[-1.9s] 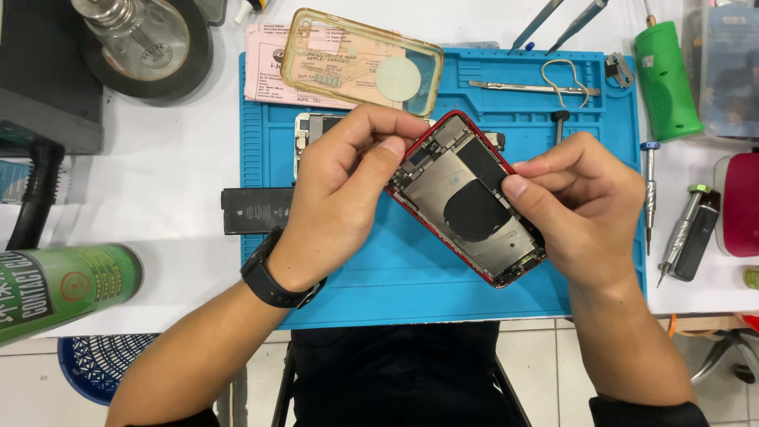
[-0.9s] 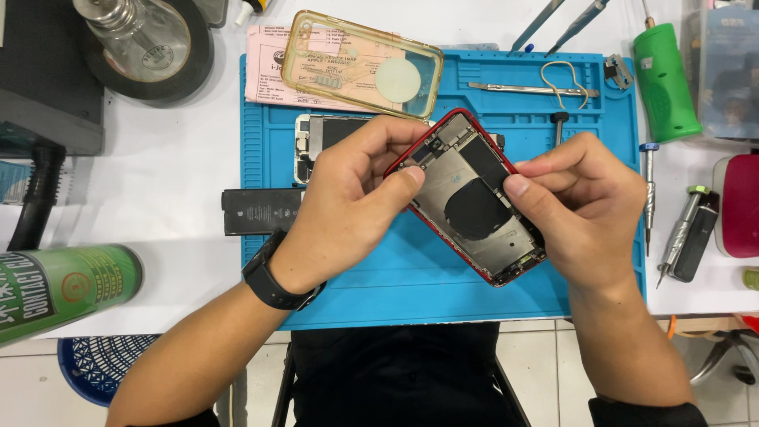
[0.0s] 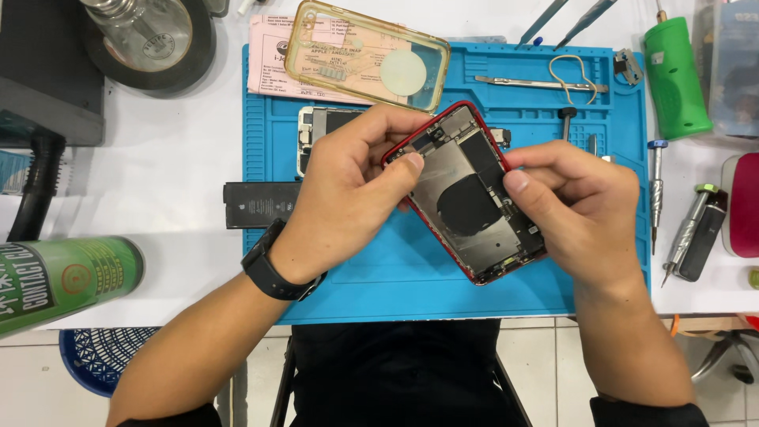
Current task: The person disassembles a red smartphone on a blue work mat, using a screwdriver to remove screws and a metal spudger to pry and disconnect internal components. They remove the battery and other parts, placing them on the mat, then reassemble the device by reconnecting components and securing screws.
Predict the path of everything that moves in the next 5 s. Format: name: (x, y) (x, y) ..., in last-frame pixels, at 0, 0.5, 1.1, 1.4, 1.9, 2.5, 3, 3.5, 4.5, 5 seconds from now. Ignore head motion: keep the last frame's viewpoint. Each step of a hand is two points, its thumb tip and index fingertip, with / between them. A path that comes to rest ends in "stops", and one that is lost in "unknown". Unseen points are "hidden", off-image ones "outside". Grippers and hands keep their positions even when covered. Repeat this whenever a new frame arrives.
red smartphone housing: (466, 193) (510, 158) (514, 160) (512, 162) (490, 163) (472, 185) (467, 188) (466, 187) (468, 210) (468, 209)
small silver metal bracket: hidden (369, 222) (369, 222) hidden hidden hidden hidden hidden (445, 160) (439, 162)
left hand: (417, 157)/(434, 129) (363, 240)/(361, 213) (367, 224)/(356, 218) (360, 228)/(348, 230) (418, 175)/(420, 177) (432, 141)/(413, 152) (423, 146)/(401, 161) (421, 149)/(424, 114) (435, 159)/(451, 128) (435, 176)/(451, 129)
right hand: (510, 174)/(505, 160) (570, 137)/(567, 133) (574, 136)/(564, 135) (572, 139)/(562, 135) (548, 151)/(545, 146) (522, 169)/(520, 163) (520, 170)/(518, 165) (520, 171)/(521, 160) (480, 188)/(465, 156) (476, 189)/(460, 157)

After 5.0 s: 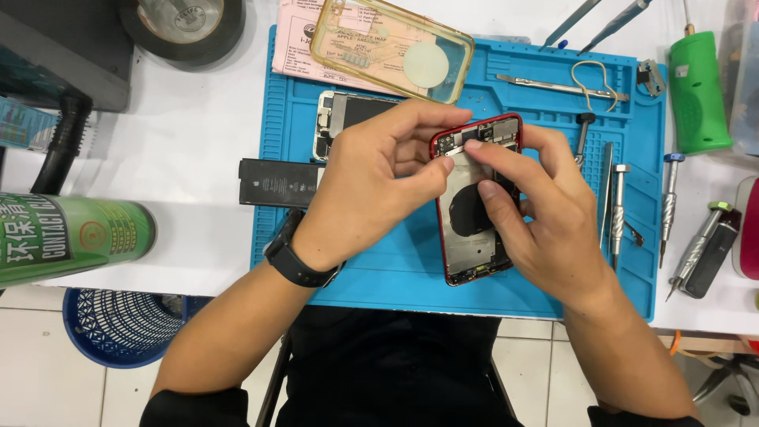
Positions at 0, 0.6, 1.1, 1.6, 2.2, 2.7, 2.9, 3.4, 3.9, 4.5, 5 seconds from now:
red smartphone housing: (479, 199) (475, 199) (473, 200) (474, 201) (474, 201) (472, 200) (451, 188) (421, 171) (385, 144) (369, 135) (351, 137)
silver screwdriver with green cap: (697, 246) (697, 246) (697, 246) (697, 246) (697, 246) (697, 246) (697, 246) (697, 246) (686, 231) (572, 232) (462, 202)
small silver metal bracket: (454, 151) (457, 149) (461, 146) (461, 146) (461, 147) (451, 143) (427, 129) (393, 103) (350, 68) hidden hidden
left hand: (449, 163)/(470, 118) (456, 153)/(466, 120) (449, 149)/(463, 119) (452, 150)/(466, 116) (447, 149)/(464, 117) (445, 142)/(460, 114) (420, 131)/(431, 100) (375, 112)/(388, 75) (325, 83)/(336, 38) (297, 56)/(244, 106) (273, 57)/(212, 106)
right hand: (489, 180)/(476, 148) (486, 181)/(472, 150) (484, 189)/(510, 140) (486, 190)/(516, 144) (486, 190)/(513, 144) (516, 173)/(549, 116) (717, 135)/(710, 127) (726, 252)/(716, 235) (684, 244)/(711, 208) (549, 221)/(646, 188) (430, 207)/(479, 164)

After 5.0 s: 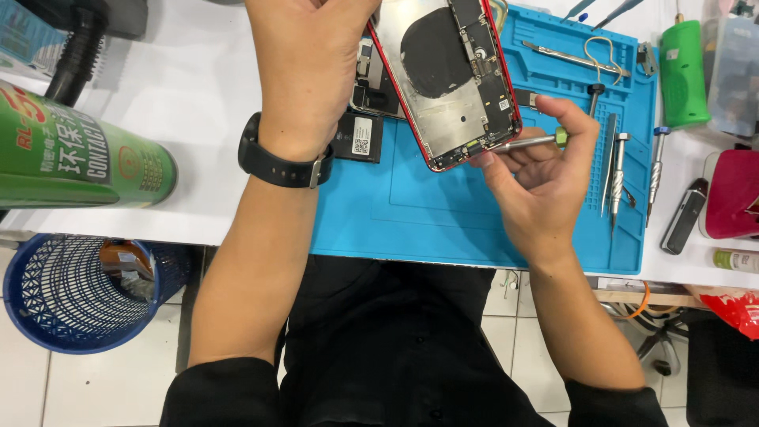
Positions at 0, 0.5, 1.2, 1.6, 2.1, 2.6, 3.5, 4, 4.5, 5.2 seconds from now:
red smartphone housing: (444, 62) (467, 97) (496, 142) (510, 158) (519, 159) (521, 151) (522, 140) (516, 156) stops
silver screwdriver with green cap: (522, 144) (523, 140) (687, 8) (653, 40) (656, 60) (649, 60) (630, 89) (714, 161) stops
grey screwdriver with black cap: (593, 102) (593, 102) (593, 102) (593, 102) (593, 102) (593, 102) (593, 102) (593, 102) (593, 102) (755, 45)
right hand: (481, 153)/(539, 108) (484, 152)/(538, 108) (680, 20)/outside (628, 66)/(717, 0) (633, 81)/(722, 12) (621, 83)/(713, 18) (617, 101)/(615, 88) (688, 180)/(758, 106) (671, 193)/(693, 162) (671, 74)/outside

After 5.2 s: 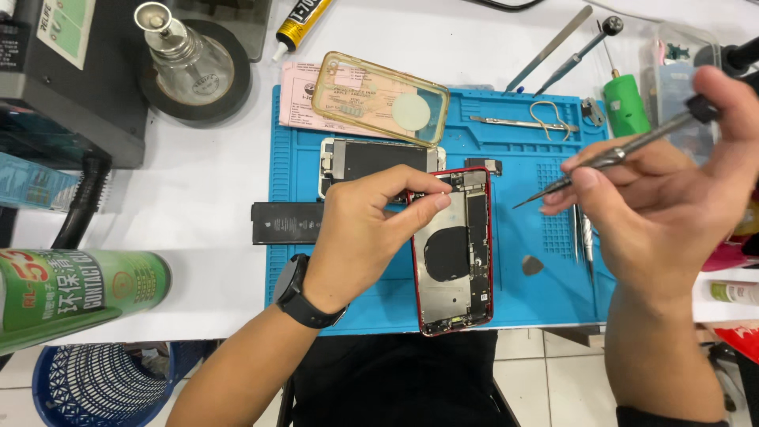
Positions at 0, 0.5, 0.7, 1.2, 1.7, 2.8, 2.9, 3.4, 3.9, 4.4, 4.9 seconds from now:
red smartphone housing: (452, 251) (458, 243) (462, 244) (461, 243) (461, 243) (449, 232) (448, 231) (455, 243) (454, 241) stops
grey screwdriver with black cap: (617, 154) (577, 188) (578, 189) (576, 192) (573, 195) (574, 195) (571, 193) (534, 172) (497, 188) (497, 185) (535, 179)
left hand: (444, 199)/(446, 194) (454, 203)/(454, 197) (455, 203)/(454, 198) (454, 203)/(456, 199) (455, 205)/(455, 197) (423, 186)/(443, 168) (422, 187)/(442, 169) (431, 189)/(448, 171) (436, 190)/(447, 170) (436, 191)/(447, 173) (430, 189)/(444, 169)
right hand: (575, 164)/(661, 97) (532, 190)/(683, 162) (530, 196)/(666, 174) (530, 198)/(656, 188) (525, 202)/(652, 188) (549, 191)/(545, 201) (548, 191)/(547, 199) (514, 177)/(593, 115) (475, 205)/(539, 136) (476, 200)/(539, 135) (516, 186)/(537, 171)

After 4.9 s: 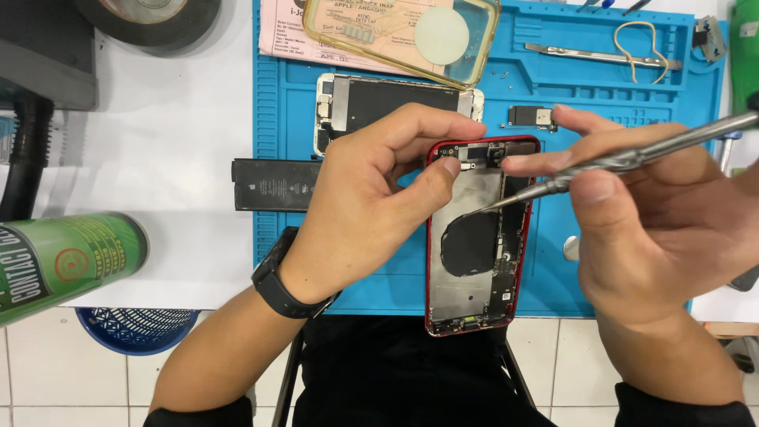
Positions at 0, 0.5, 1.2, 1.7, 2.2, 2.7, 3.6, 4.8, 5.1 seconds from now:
red smartphone housing: (477, 236) (482, 236) (479, 244) (468, 230) (461, 226) (462, 233) (460, 236) (462, 242) (461, 242)
grey screwdriver with black cap: (629, 160) (591, 161) (571, 161) (590, 156) (584, 151) (584, 147) (601, 204) (561, 202) (560, 206)
left hand: (455, 162)/(480, 132) (465, 160)/(487, 130) (474, 174)/(486, 147) (456, 162)/(490, 144) (447, 163)/(485, 143) (451, 163)/(493, 131) (452, 169)/(488, 136) (456, 174)/(491, 144) (453, 171)/(488, 142)
right hand: (590, 166)/(630, 144) (548, 168)/(696, 73) (532, 170)/(656, 77) (553, 162)/(674, 55) (566, 157)/(664, 44) (577, 144)/(655, 44) (566, 203)/(561, 171) (589, 198)/(621, 184) (593, 215)/(627, 197)

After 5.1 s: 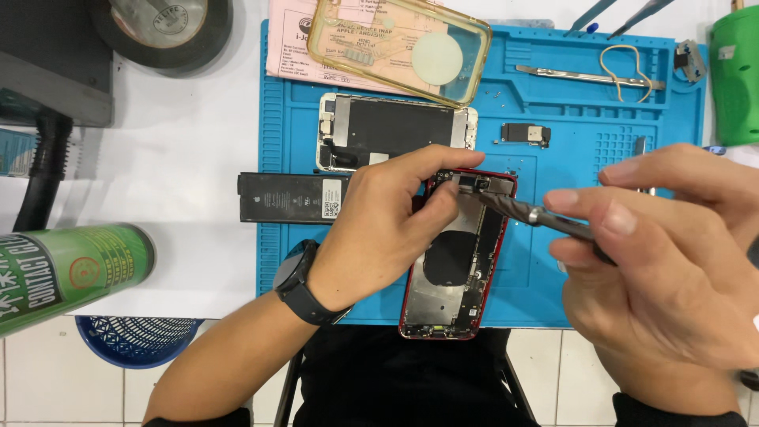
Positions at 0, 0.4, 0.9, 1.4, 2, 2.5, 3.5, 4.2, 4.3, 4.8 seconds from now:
red smartphone housing: (457, 254) (452, 253) (472, 251) (455, 234) (451, 223) (457, 225) (440, 224) stops
grey screwdriver with black cap: (546, 219) (537, 217) (560, 215) (592, 212) (571, 233) (564, 248) (584, 205) (583, 218) (574, 216) (558, 215)
left hand: (448, 186)/(481, 160) (447, 186)/(480, 159) (456, 198)/(492, 147) (455, 173)/(483, 133) (453, 175)/(481, 141) (455, 177)/(481, 146) (444, 165)/(463, 122) (447, 172)/(475, 139) (446, 171)/(473, 138) (446, 172)/(469, 136)
right hand: (577, 227)/(603, 210) (559, 221)/(585, 204) (579, 217)/(607, 202) (551, 210)/(731, 243) (541, 228)/(673, 278) (593, 265)/(680, 311) (614, 208)/(716, 189) (610, 212)/(612, 196) (602, 221)/(653, 188) (591, 222)/(668, 218)

